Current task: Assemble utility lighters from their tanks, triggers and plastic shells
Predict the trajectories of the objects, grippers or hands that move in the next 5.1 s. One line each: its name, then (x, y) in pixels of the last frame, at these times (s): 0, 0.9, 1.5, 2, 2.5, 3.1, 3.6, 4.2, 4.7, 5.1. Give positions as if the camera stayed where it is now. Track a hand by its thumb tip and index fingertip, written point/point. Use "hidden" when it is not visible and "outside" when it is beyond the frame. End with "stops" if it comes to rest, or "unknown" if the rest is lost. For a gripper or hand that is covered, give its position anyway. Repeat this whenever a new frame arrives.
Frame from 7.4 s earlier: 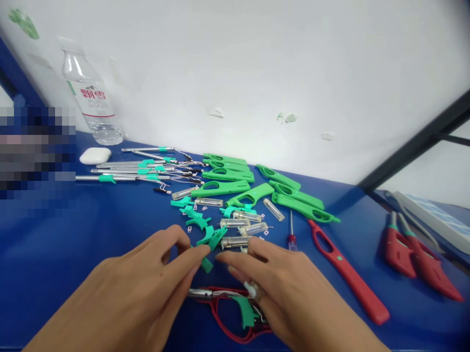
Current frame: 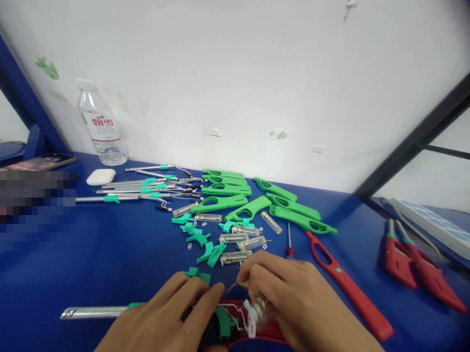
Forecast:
clear plastic fuel tank: (258, 313) (266, 262) (252, 280) (253, 279) (255, 280) stops
right hand: (277, 294)/(257, 305) (273, 269)/(264, 279) (254, 274)/(257, 299) (252, 273)/(257, 299) (256, 278)/(253, 294) (252, 284)/(251, 297) (255, 285)/(242, 282) (254, 286)/(244, 287) stops

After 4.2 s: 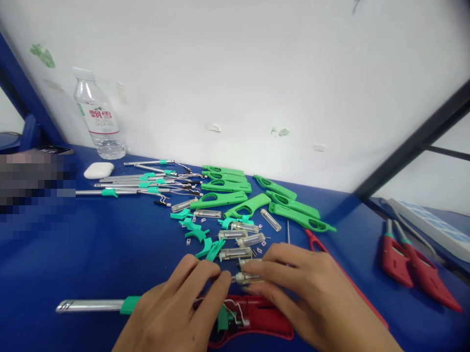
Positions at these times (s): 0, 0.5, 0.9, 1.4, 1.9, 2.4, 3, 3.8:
left hand: (209, 294)/(229, 276) (204, 296)/(226, 277) (205, 290)/(229, 275) (204, 286)/(224, 275) (212, 291)/(229, 273) (210, 292)/(229, 274) (209, 288)/(227, 272) (209, 283)/(225, 271)
right hand: (253, 282)/(242, 283) (251, 282)/(243, 285) (251, 285)/(240, 284) (249, 285)/(242, 284) (249, 288)/(243, 286) (249, 291)/(244, 288) (245, 295)/(242, 285) (241, 299)/(237, 287)

